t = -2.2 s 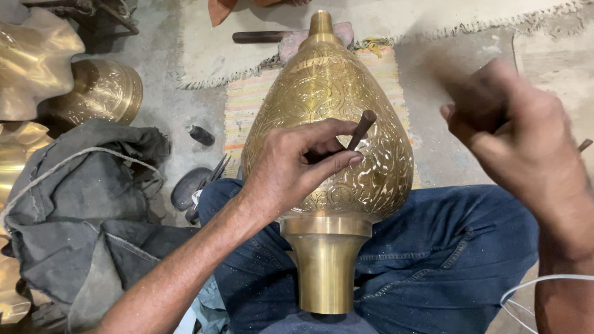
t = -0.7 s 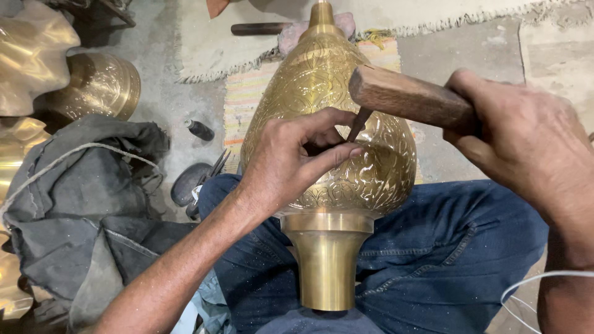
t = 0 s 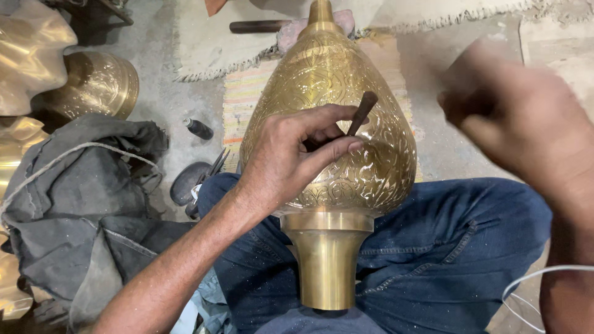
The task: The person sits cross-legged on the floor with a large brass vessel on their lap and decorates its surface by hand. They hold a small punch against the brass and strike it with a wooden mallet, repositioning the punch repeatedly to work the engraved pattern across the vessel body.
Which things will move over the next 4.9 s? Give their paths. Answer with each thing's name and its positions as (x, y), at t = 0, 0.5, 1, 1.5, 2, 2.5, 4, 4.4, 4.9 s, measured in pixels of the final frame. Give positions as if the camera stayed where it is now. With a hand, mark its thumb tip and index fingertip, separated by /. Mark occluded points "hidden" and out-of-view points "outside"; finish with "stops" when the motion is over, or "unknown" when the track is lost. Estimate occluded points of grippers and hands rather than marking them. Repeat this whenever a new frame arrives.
wooden stick mallet: (464, 82) (420, 95) (455, 90) (419, 88) (417, 95) (507, 45) (429, 90) (431, 97) (511, 46)
right hand: (450, 111)/(459, 91) (458, 124)/(466, 98) (444, 111)/(450, 88) (453, 127)/(463, 102) (448, 122)/(455, 91) (450, 86)/(479, 67) (463, 119)/(469, 93) (452, 126)/(460, 99) (453, 88)/(469, 82)

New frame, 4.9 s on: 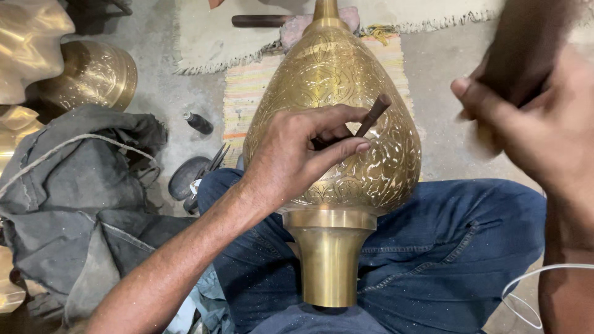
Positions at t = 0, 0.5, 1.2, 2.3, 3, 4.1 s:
small dark metal punch: (372, 116) (337, 109) (333, 115) (335, 117) (338, 112) (347, 117)
wooden stick mallet: (524, 46) (400, 101) outside (401, 56) (469, 5) (409, 70)
left hand: (358, 150)/(361, 119) (351, 134)/(339, 114) (346, 138)/(334, 126) (346, 136)/(335, 118) (349, 137)/(336, 115) (354, 138)/(340, 110)
right hand: (463, 88)/(479, 82) (433, 119)/(427, 87) (440, 34)/(449, 10) (453, 35)/(452, 20) (444, 55)/(448, 49) (470, 83)/(465, 52)

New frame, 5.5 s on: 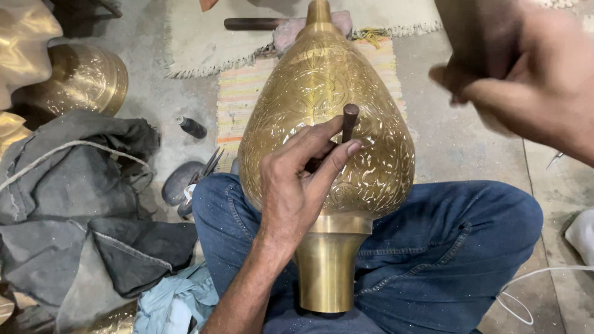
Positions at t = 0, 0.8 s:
small dark metal punch: (348, 124) (342, 102)
wooden stick mallet: (481, 32) (395, 91)
left hand: (354, 148)/(343, 122) (353, 128)/(342, 102)
right hand: (439, 82)/(456, 80) (424, 105)/(424, 90)

